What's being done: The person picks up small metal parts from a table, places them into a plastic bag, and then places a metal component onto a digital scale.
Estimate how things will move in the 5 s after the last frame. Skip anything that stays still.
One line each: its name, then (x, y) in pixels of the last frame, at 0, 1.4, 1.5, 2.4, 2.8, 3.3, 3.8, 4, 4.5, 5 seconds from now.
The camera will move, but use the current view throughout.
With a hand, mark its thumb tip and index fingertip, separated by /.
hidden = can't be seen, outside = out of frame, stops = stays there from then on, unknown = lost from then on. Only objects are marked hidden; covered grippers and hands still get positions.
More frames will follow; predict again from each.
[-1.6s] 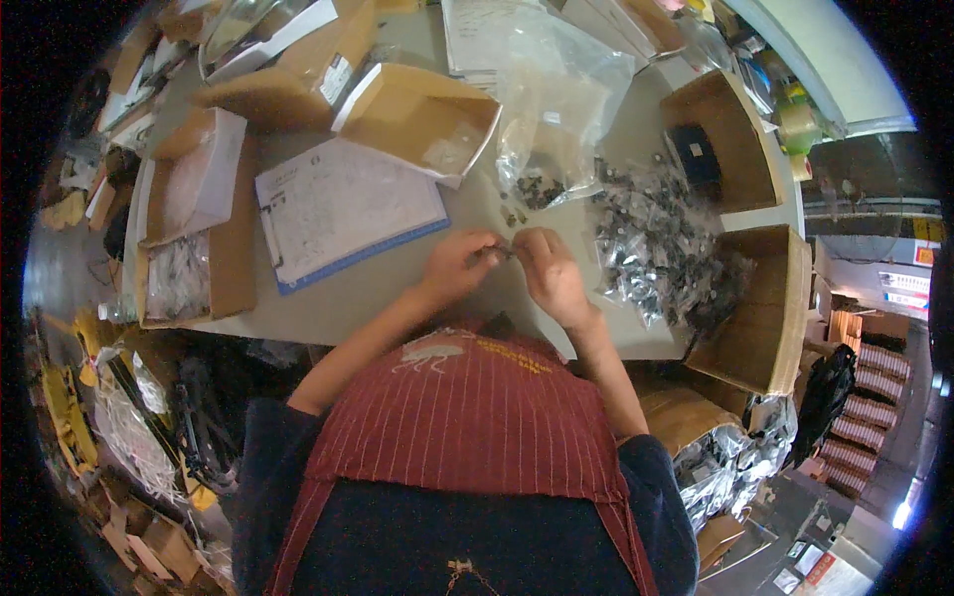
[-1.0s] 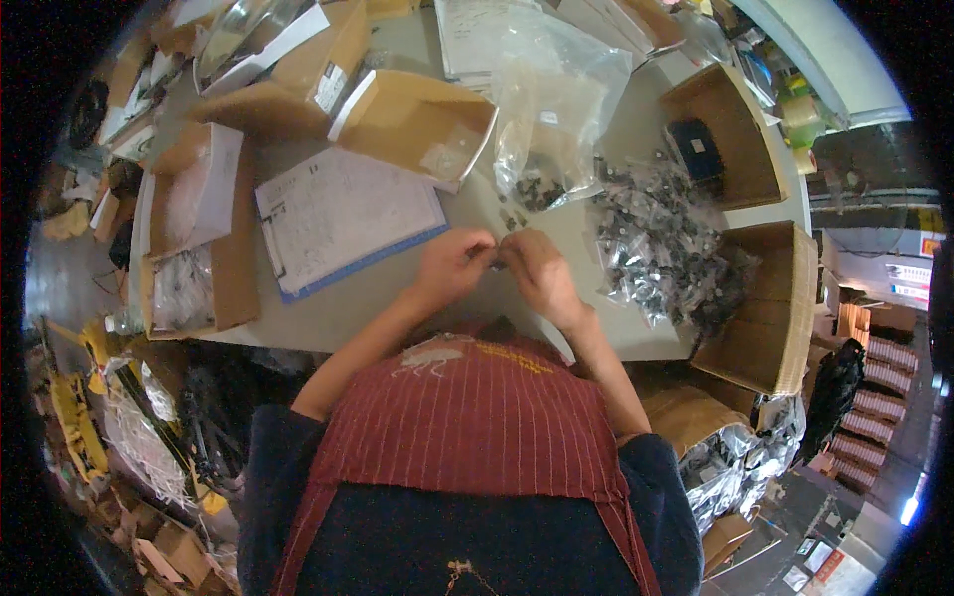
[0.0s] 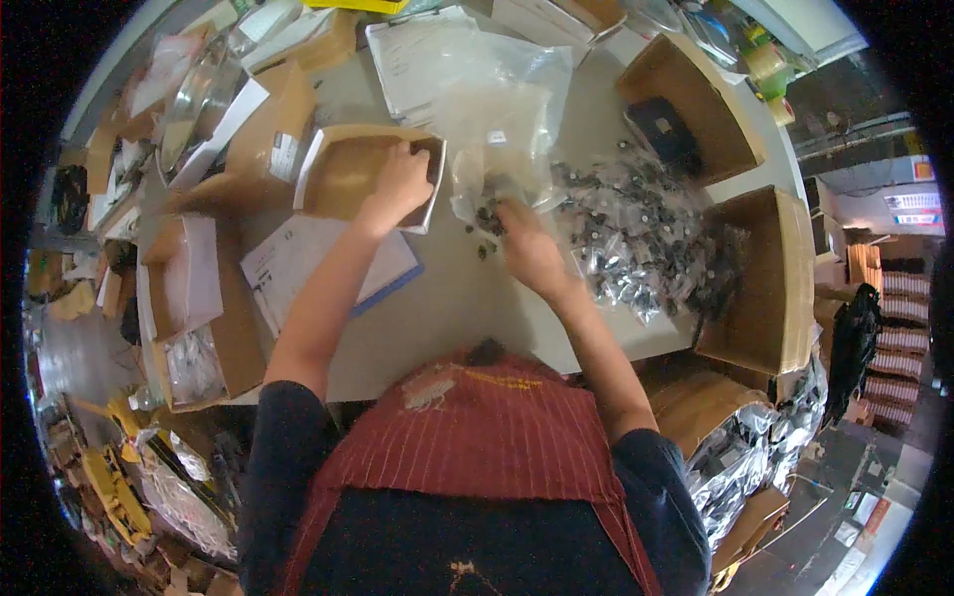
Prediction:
small zip bag: (422, 167) (464, 329) (466, 329) (458, 302) (485, 303) (492, 296) stops
bunch of small dark metal parts: (489, 223) (499, 248) (499, 248) (507, 267) (501, 269) (481, 257) stops
left hand: (422, 176)/(423, 160) (462, 318)/(456, 307) (458, 311)/(454, 299) (464, 297)/(449, 299) (488, 305)/(472, 298) (493, 303)/(491, 285) stops
right hand: (512, 238)/(501, 211) (484, 324)/(489, 316) (484, 323)/(489, 314) (548, 288)/(538, 265) (538, 288)/(534, 274) (518, 299)/(514, 285) (534, 278)/(527, 263) (536, 281)/(530, 271) (525, 278)/(514, 267) (519, 286)/(511, 270)

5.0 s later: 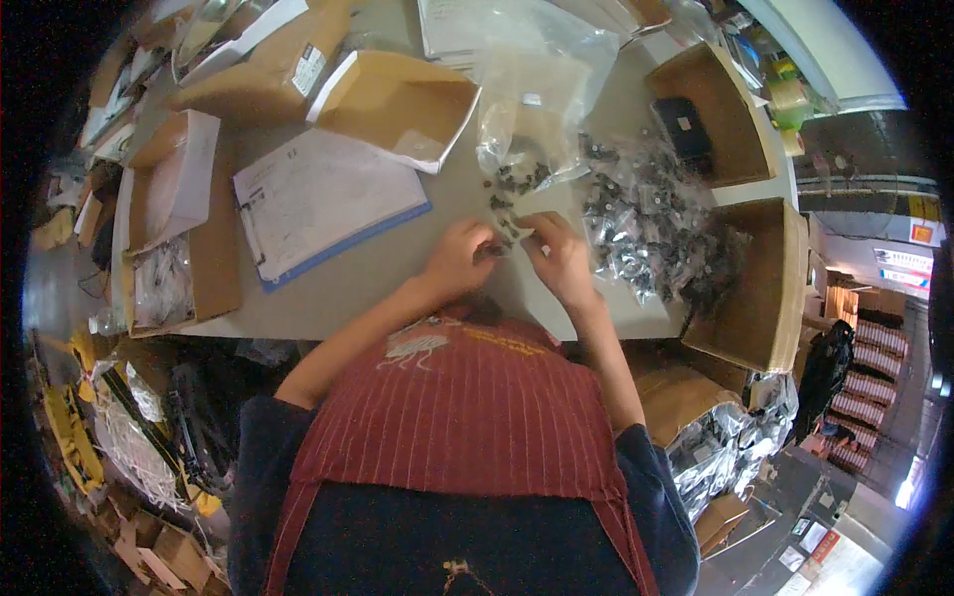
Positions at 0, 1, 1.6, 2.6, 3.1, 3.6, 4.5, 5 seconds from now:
small zip bag: hidden hidden hidden (411, 131) (472, 244) (462, 269) (489, 244) (483, 245)
left hand: (496, 260)/(495, 242) (484, 249)/(483, 236) (480, 241)/(485, 226) (412, 123)/(414, 114) (473, 259)/(479, 241) (465, 263)/(465, 257) (489, 254)/(477, 237) (485, 253)/(481, 236)
right hand: (527, 242)/(523, 225) (510, 255)/(508, 238) (499, 253)/(499, 242) (526, 235)/(514, 209) (490, 252)/(492, 238) (531, 225)/(521, 206) (521, 240)/(515, 229) (533, 236)/(522, 210)

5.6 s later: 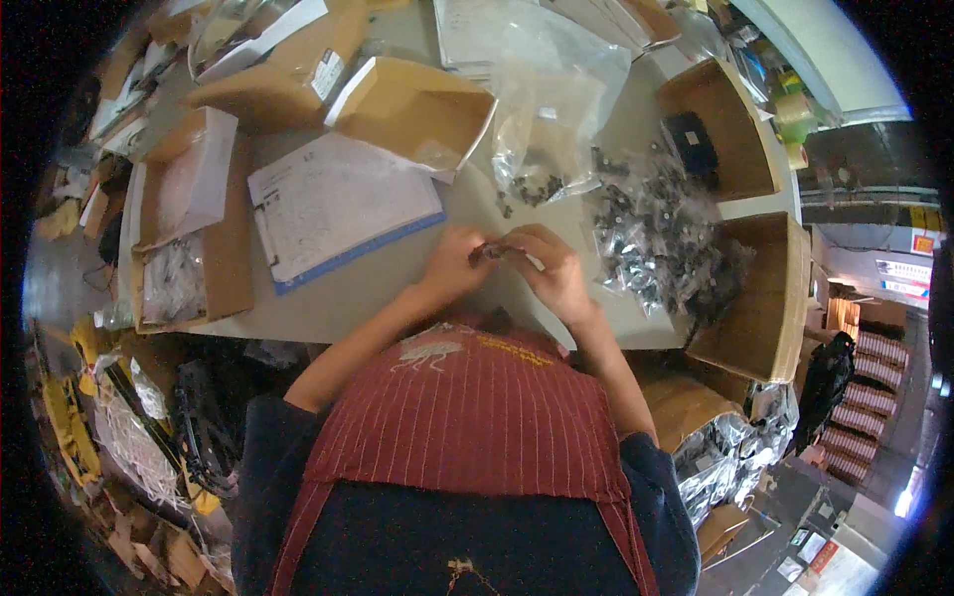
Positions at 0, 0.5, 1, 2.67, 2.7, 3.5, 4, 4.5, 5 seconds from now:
small zip bag: (489, 252) (479, 253) (479, 252) (485, 257) (484, 258) (563, 216) hidden hidden hidden
small zip bag: hidden hidden hidden (435, 152) (435, 152) (435, 152) (435, 152) (434, 159) (437, 190)
bunch of small dark metal parts: (531, 191) (531, 191) (531, 191) (531, 191) (531, 191) (531, 191) (529, 181) (536, 191) (525, 212)
left hand: (492, 264)/(494, 244) (490, 266)/(487, 244) (491, 264)/(486, 244) (478, 248)/(477, 239) (478, 249)/(476, 240) (467, 158)/(464, 145) (424, 145)/(413, 142) (426, 167)/(415, 159) (441, 215)/(439, 183)
right hand: (520, 252)/(512, 235) (510, 225)/(509, 208) (509, 207)/(507, 194) (508, 258)/(508, 247) (507, 258)/(507, 246) (585, 223)/(584, 223) (546, 192)/(536, 173) (541, 222)/(534, 192) (532, 242)/(525, 215)

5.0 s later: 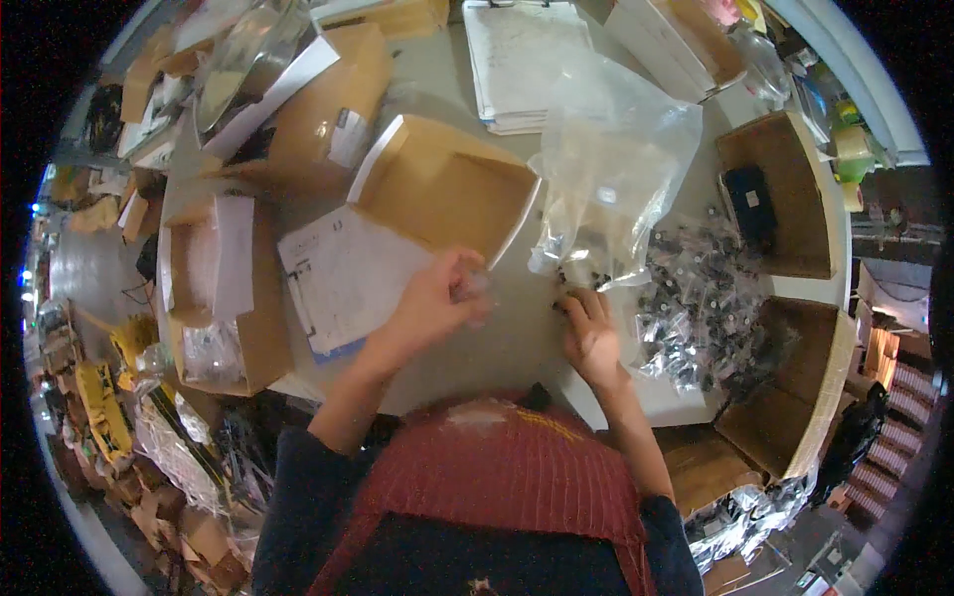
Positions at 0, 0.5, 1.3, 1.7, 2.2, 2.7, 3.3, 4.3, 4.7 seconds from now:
small zip bag: (473, 288) (487, 342) (529, 339) (539, 356) (536, 343) (537, 342) (537, 343) (534, 346) (530, 347)
bunch of small dark metal parts: (566, 294) (566, 303) (579, 309) (571, 349) stops
left hand: (478, 302)/(477, 266) (484, 344)/(492, 333) (536, 335)/(528, 325) (543, 346)/(533, 328) (545, 345)/(539, 326) (545, 344)/(540, 327) (547, 345)/(541, 332) (539, 345)/(538, 326) (533, 346)/(532, 327)
right hand: (572, 323)/(567, 297) (551, 224)/(550, 209) (599, 309)/(596, 297) (567, 355)/(563, 346) (586, 317)/(593, 302) (579, 334)/(583, 325) (585, 309)/(581, 298) (561, 349)/(556, 334) (561, 350)/(552, 339)

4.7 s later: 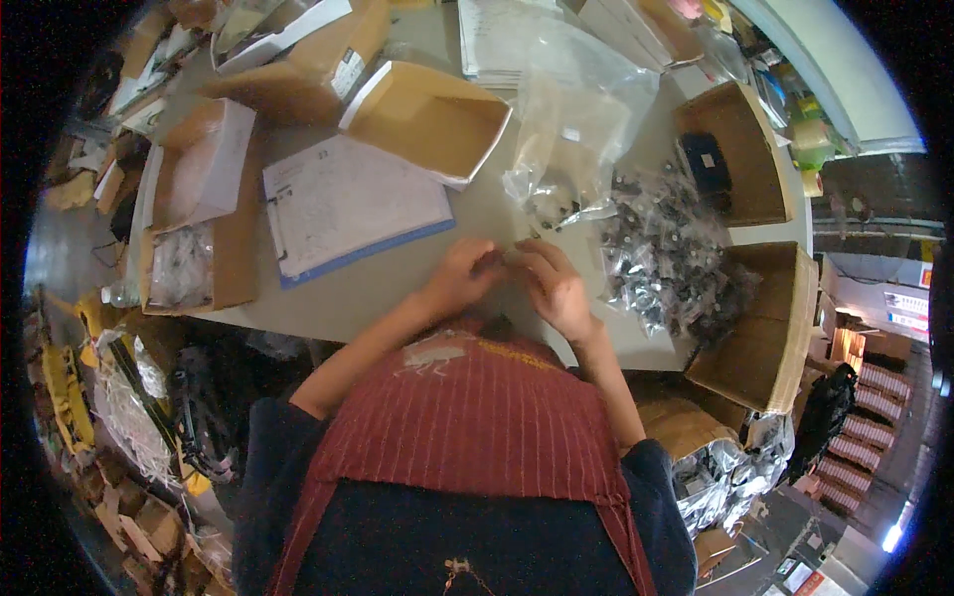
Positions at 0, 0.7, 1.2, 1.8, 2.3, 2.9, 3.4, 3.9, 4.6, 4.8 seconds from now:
small zip bag: (499, 262) (494, 265) (493, 269) (488, 262) (486, 260) (508, 253) (506, 259) (517, 259) stops
left hand: (500, 276)/(500, 255) (490, 266)/(491, 259) (481, 260)/(480, 252) (476, 250)/(476, 247) (486, 267)/(488, 264) (489, 270)/(493, 248) (489, 271)/(490, 243) (488, 273)/(491, 240) (493, 280)/(497, 237) (494, 276)/(498, 237)
right hand: (529, 272)/(521, 257) (506, 271)/(505, 260) (512, 279)/(513, 269) (515, 273)/(519, 260) (504, 269)/(509, 256) (530, 279)/(526, 244) (528, 287)/(533, 242) (525, 284)/(530, 242) (526, 275)/(537, 239) (522, 275)/(535, 239)

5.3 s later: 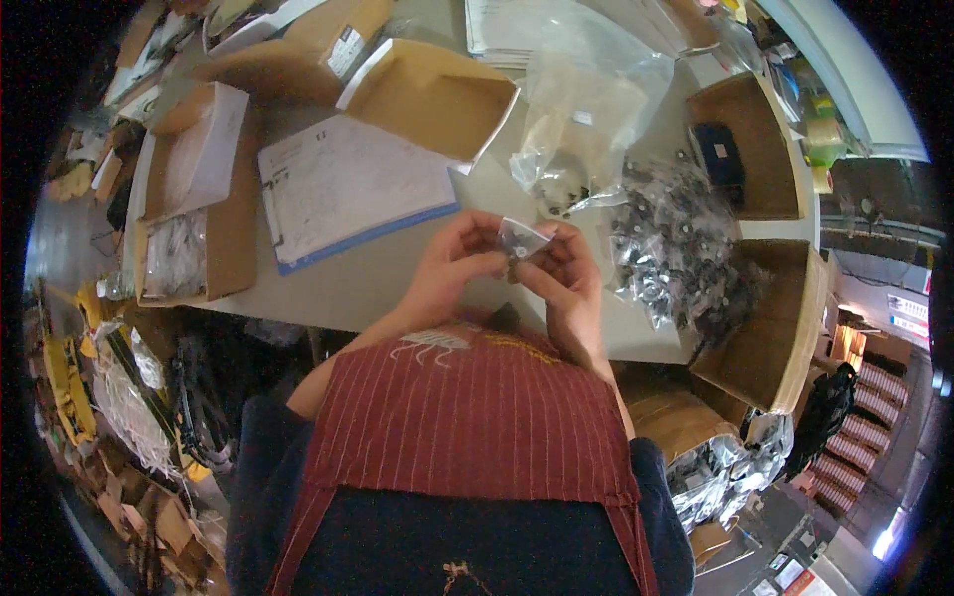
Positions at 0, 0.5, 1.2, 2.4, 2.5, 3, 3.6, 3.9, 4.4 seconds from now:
large clear plastic bag: (589, 109) (589, 109) (589, 109) (584, 111) (590, 113) (608, 89) (638, 83) (646, 81) (644, 108)
small zip bag: (519, 244) (511, 248) (678, 222) hidden hidden hidden hidden hidden hidden
left hand: (501, 257)/(506, 228) (494, 255)/(501, 238) (497, 240)/(494, 219) (524, 200)/(508, 182) (532, 189)/(508, 177) (556, 110)/(557, 110) (567, 96)/(575, 103) (591, 130)/(588, 127) (620, 162)/(615, 154)
right hand: (524, 269)/(538, 231) (522, 276)/(532, 239) (662, 243)/(652, 231) (551, 211)/(564, 212) (579, 202)/(610, 188) (622, 166)/(628, 166) (677, 133)/(673, 121) (697, 118)/(694, 110) (674, 172)/(671, 167)

